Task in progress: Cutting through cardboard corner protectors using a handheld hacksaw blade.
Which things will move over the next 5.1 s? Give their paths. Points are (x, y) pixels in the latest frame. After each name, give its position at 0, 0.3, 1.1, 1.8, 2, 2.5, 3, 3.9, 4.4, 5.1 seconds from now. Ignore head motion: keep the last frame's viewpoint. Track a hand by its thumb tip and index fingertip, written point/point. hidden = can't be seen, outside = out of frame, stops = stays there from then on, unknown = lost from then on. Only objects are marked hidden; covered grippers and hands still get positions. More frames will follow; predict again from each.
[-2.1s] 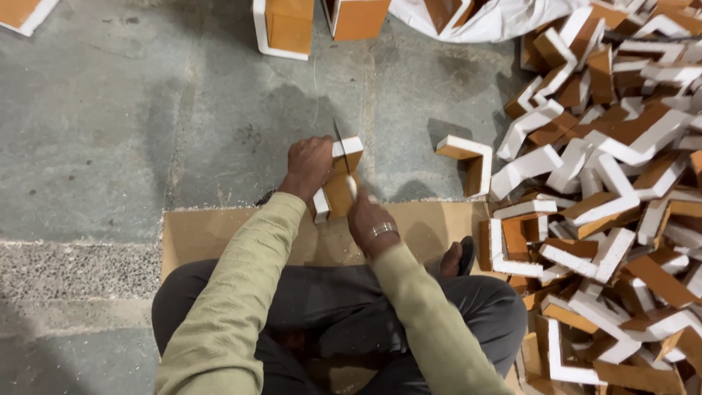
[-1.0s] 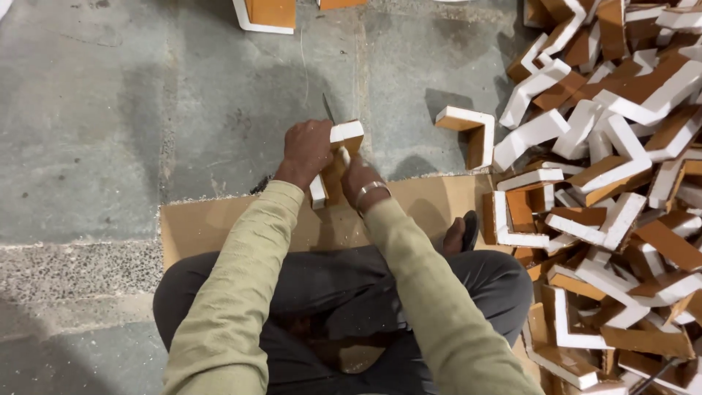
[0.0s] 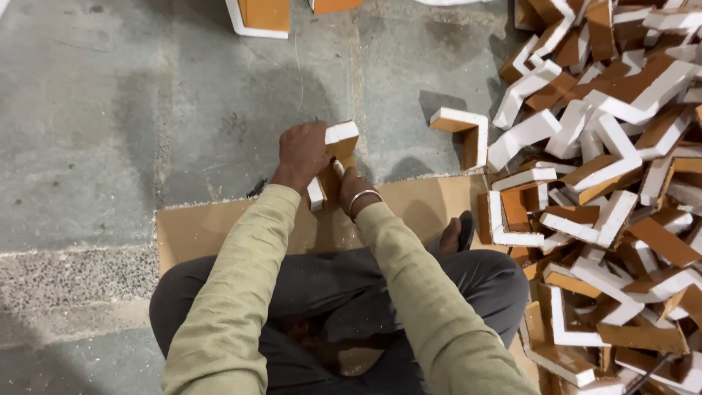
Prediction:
hacksaw blade with white handle: (335, 160) (342, 180) (340, 177) (348, 194) (355, 193) (347, 169) (341, 161) (345, 181) (347, 188) (341, 180)
foam-lined cardboard corner protector: (332, 166) (333, 168) (326, 155) (324, 161) (326, 161) (321, 137) (319, 148) (319, 145) stops
left hand: (324, 151)/(321, 136) (324, 151)/(320, 135) (321, 142)/(311, 122) (318, 139)/(304, 129) (320, 96)/(307, 98) (320, 165)/(319, 160) (323, 170)/(319, 157) (320, 163)/(319, 157) (328, 167)/(321, 155) (329, 164)/(326, 154)
right hand: (347, 186)/(352, 180) (357, 214)/(362, 209) (350, 212)/(360, 210) (367, 237)/(376, 230) (372, 235)/(383, 233) (369, 209)/(377, 208) (356, 210)/(365, 201) (358, 222)/(366, 214) (356, 222)/(364, 214) (353, 212)/(359, 208)

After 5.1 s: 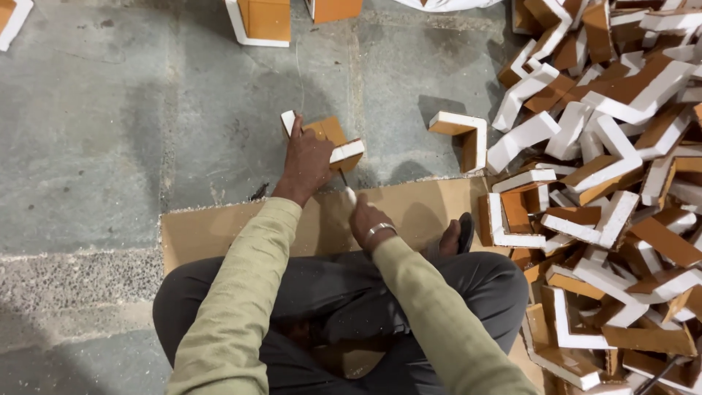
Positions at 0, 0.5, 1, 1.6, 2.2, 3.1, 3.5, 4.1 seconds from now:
hacksaw blade with white handle: (344, 182) (352, 196) (353, 207) (351, 200) (343, 164) (357, 173) (366, 190) hidden
foam-lined cardboard corner protector: (327, 145) (335, 178) (336, 169) (336, 165) (332, 148) (331, 159) (310, 142) (492, 109)
left hand: (332, 166)/(329, 156) (354, 184)/(332, 158) (370, 158)/(333, 143) (371, 149)/(338, 135) (364, 125)/(329, 126) (360, 120)/(327, 116) (360, 112)/(336, 105) (648, 76)/(598, 43)
right hand: (357, 213)/(363, 208) (356, 213)/(366, 211) (366, 236)/(374, 235) (361, 223)/(368, 219) (358, 199)/(363, 192) (383, 196)/(381, 185) (379, 211)/(380, 201) (381, 245)/(380, 234)

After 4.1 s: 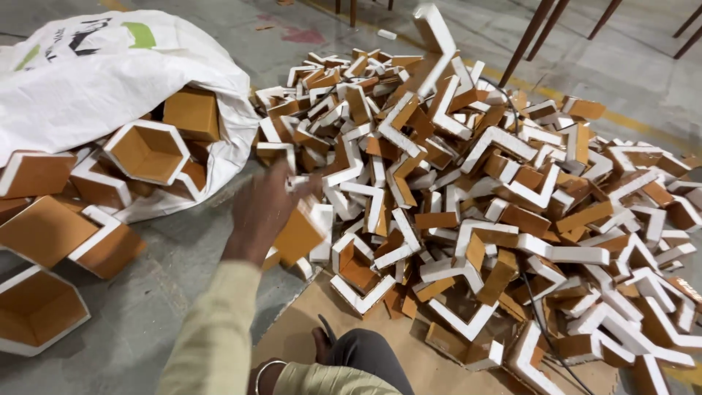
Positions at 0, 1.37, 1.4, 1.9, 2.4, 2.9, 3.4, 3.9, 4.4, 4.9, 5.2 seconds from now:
hacksaw blade with white handle: hidden outside outside (226, 352) (199, 365) (188, 386) (185, 381) (196, 390) (207, 388) (215, 389) (187, 368)
foam-lined cardboard corner protector: (294, 233) outside outside outside outside outside outside outside outside hidden hidden
foam-lined cardboard corner protector: (38, 311) (38, 311) (38, 311) (90, 316) outside outside outside outside outside outside outside
left hand: (321, 185)/(288, 179) (110, 316)/(67, 303) (111, 311)/(66, 296) (72, 332)/(70, 320) outside/(143, 373) outside/(147, 380) outside/(160, 388) (170, 394)/(166, 387) (169, 393)/(166, 385) (171, 392)/(169, 384) (173, 390)/(163, 385)
right hand: outside outside/(287, 390) outside/(287, 391) (257, 375)/(262, 357) outside/(245, 377) outside outside outside/(226, 393) outside/(239, 387) outside (216, 383)/(224, 370)

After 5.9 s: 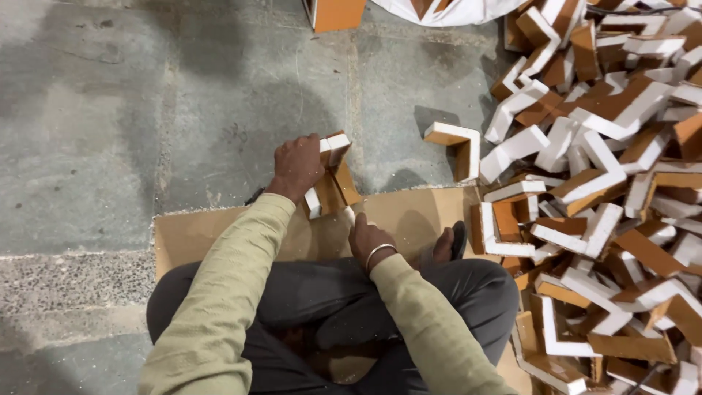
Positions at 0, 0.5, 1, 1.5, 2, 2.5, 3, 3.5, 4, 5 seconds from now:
hacksaw blade with white handle: (341, 194) (337, 191) (331, 173) (350, 193) (337, 180) (338, 181) (330, 168) (328, 165) (336, 179) (338, 184)
foam-lined cardboard corner protector: (332, 178) (322, 172) (314, 159) (321, 167) (314, 162) (312, 157) (310, 155) (314, 153) (317, 152) (323, 153)
left hand: (314, 159)/(314, 148) (311, 154)/(305, 139) (304, 138)/(297, 132) (307, 148)/(299, 128) (317, 186)/(315, 175) (318, 174)/(314, 172) (322, 174)/(315, 169) (321, 171)/(319, 167) (321, 176)/(322, 166) (332, 179)/(323, 167)
right hand: (353, 225)/(360, 222) (349, 222)/(357, 218) (346, 213)/(355, 209) (366, 235)/(377, 233) (353, 221)/(361, 216) (349, 226)/(358, 220) (344, 208)/(352, 203) (343, 202)/(350, 197) (347, 210)/(354, 203) (340, 203)/(349, 192)

